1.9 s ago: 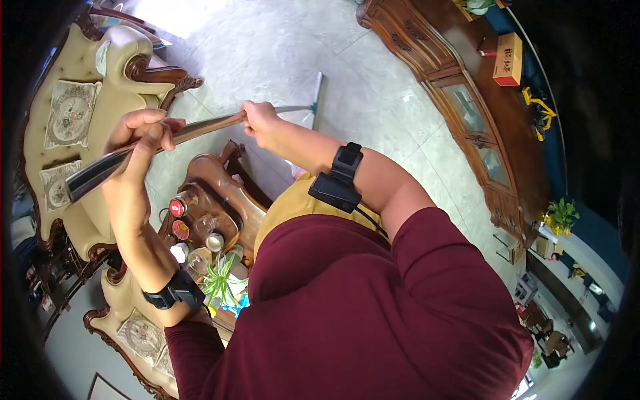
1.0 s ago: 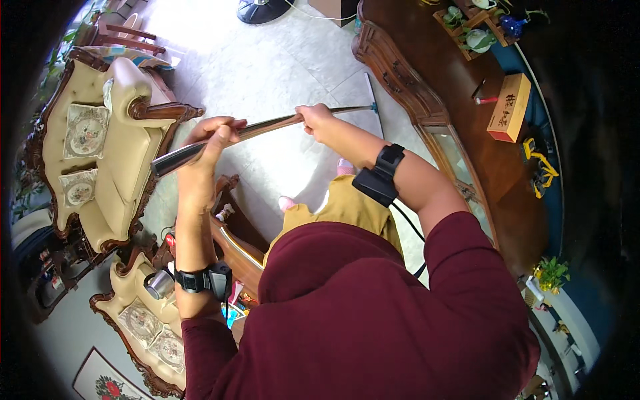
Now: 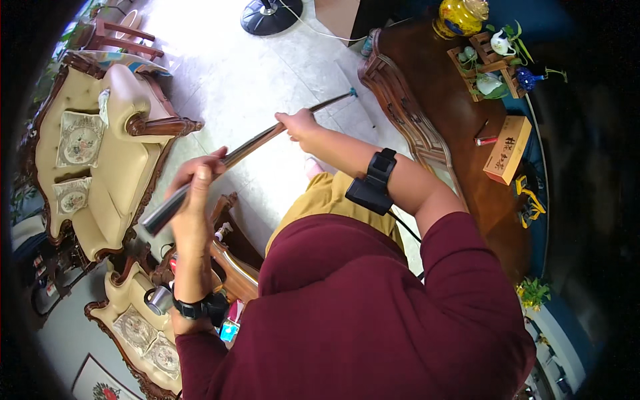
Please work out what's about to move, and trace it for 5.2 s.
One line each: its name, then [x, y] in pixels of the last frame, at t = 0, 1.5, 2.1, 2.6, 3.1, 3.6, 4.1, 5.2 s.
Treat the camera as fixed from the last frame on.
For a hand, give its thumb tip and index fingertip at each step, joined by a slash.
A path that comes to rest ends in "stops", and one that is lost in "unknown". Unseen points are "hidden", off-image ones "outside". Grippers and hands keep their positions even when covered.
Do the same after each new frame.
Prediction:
floor squeegee with long metal handle: [278, 128] [291, 207] [265, 120] [223, 47] [256, 131] [242, 75] [192, 2] outside
left hand: [205, 167]/[216, 164] [321, 129]/[309, 124] [284, 117]/[279, 118] [253, 37]/[247, 39] [286, 135]/[269, 139] [272, 86]/[263, 86] [212, 5]/[204, 5] outside
right hand: [274, 118]/[283, 128] [312, 144]/[269, 121] [229, 25]/[229, 43] unknown

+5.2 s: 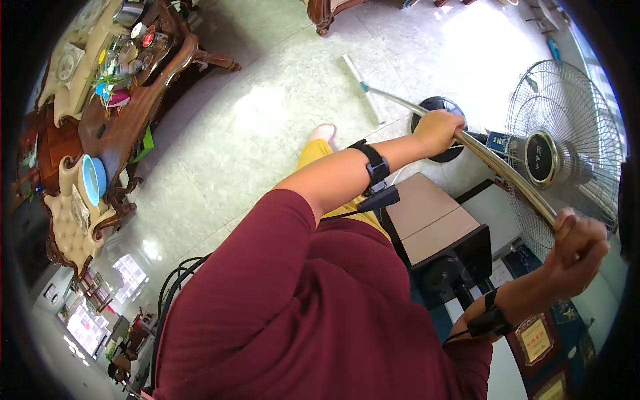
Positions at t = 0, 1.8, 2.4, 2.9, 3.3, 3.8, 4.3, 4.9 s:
floor squeegee with long metal handle: [462, 136] [476, 127] [475, 92] [482, 120] [452, 58] [516, 45] [533, 37] [547, 9]
left hand: [457, 133]/[460, 128] [461, 144]/[463, 144] [462, 114]/[470, 115] [451, 150]/[460, 150] [431, 86]/[438, 86] [488, 68]/[495, 70] [505, 77]/[519, 84] [532, 52]/[526, 60]
right hand: [607, 243]/[582, 224] [622, 231]/[603, 197] [604, 243]/[575, 203] unknown

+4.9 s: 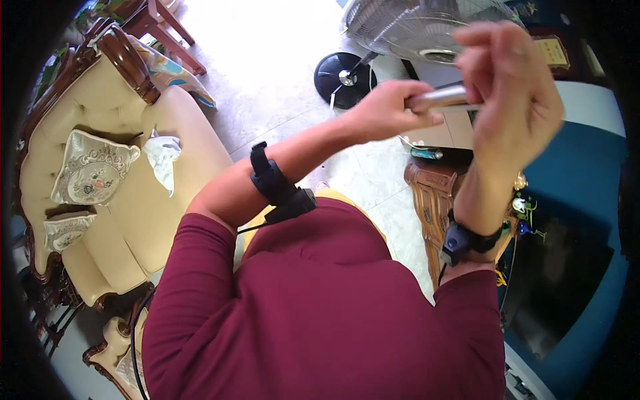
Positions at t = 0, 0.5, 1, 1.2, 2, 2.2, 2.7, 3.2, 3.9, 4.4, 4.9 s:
floor squeegee with long metal handle: [420, 101] [382, 109] [350, 119] [329, 108] [263, 77] [257, 79] [241, 79] [257, 46] [294, 98] [283, 48] [318, 55]
left hand: [431, 118]/[420, 107] [397, 78]/[397, 80] [359, 82]/[359, 80] [316, 62]/[319, 62] [220, 45]/[225, 43] [219, 50]/[224, 49] [225, 68]/[224, 44] [285, 60]/[284, 43] [318, 115]/[314, 108] [302, 59]/[306, 52] [321, 79]/[321, 72]
right hand: [501, 31]/[449, 24] [382, 136]/[385, 124] [330, 125]/[344, 124] [310, 112]/[322, 114] [253, 88]/[263, 85] [253, 90]/[263, 88] [243, 91]/[248, 84] [275, 28]/outside outside/[362, 19] [321, 60]/[312, 66] [414, 14]/[397, 13]

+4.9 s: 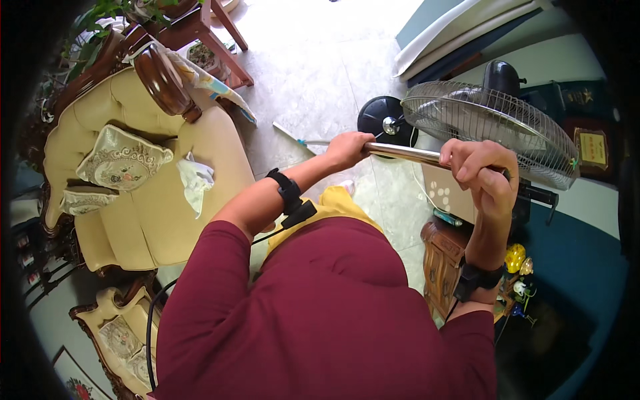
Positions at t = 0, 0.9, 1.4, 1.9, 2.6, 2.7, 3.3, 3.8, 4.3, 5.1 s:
floor squeegee with long metal handle: [372, 148] [346, 112] [344, 46] [304, 39] [364, 68] [370, 86] [376, 256] [355, 308] [346, 196] [367, 185]
left hand: [369, 152]/[371, 144] [334, 124]/[340, 123] [345, 65]/[354, 65] [302, 57]/[307, 54] [357, 89]/[364, 86] [351, 100]/[359, 97] [353, 241]/[361, 239] [338, 295]/[341, 296] [331, 186]/[334, 183] [352, 181]/[353, 179]
right hand: [481, 179]/[465, 176] [420, 136]/[408, 134] [348, 62]/[344, 53] [338, 28]/[335, 26] [403, 66]/[399, 61] [416, 90]/[412, 79] [421, 341]/[435, 334] [375, 385]/[379, 387] [360, 263]/[370, 268] [388, 260]/[399, 252]

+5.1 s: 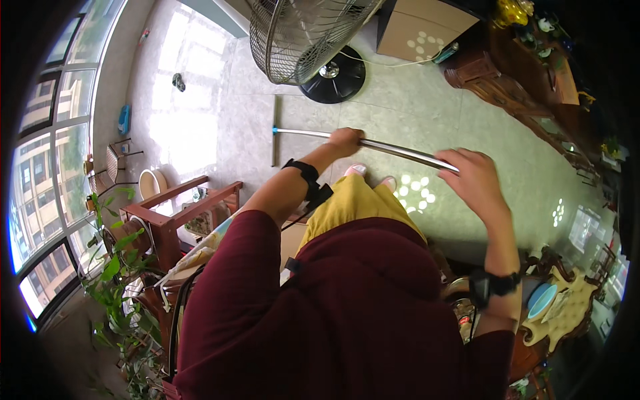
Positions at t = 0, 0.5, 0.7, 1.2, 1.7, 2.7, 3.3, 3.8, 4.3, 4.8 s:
floor squeegee with long metal handle: [366, 142] [347, 134] [367, 144] [307, 135] [367, 150] [231, 98] [208, 100] [222, 92] [217, 85] [231, 110]
left hand: [361, 145]/[360, 142] [345, 139]/[346, 133] [366, 145]/[368, 141] [305, 134]/[306, 131] [365, 154]/[363, 145] [246, 102]/[248, 96] [220, 105]/[215, 94] [239, 95]/[238, 89] [229, 85]/[231, 82] [248, 114]/[251, 105]
right hand: [444, 175]/[443, 158] [436, 164]/[430, 146] [452, 178]/[447, 160] [367, 164]/[360, 148] [440, 184]/[433, 169] [253, 117]/[241, 103] [218, 110]/[214, 101] [231, 99]/[221, 92] [224, 98]/[221, 94] [245, 117]/[237, 113]

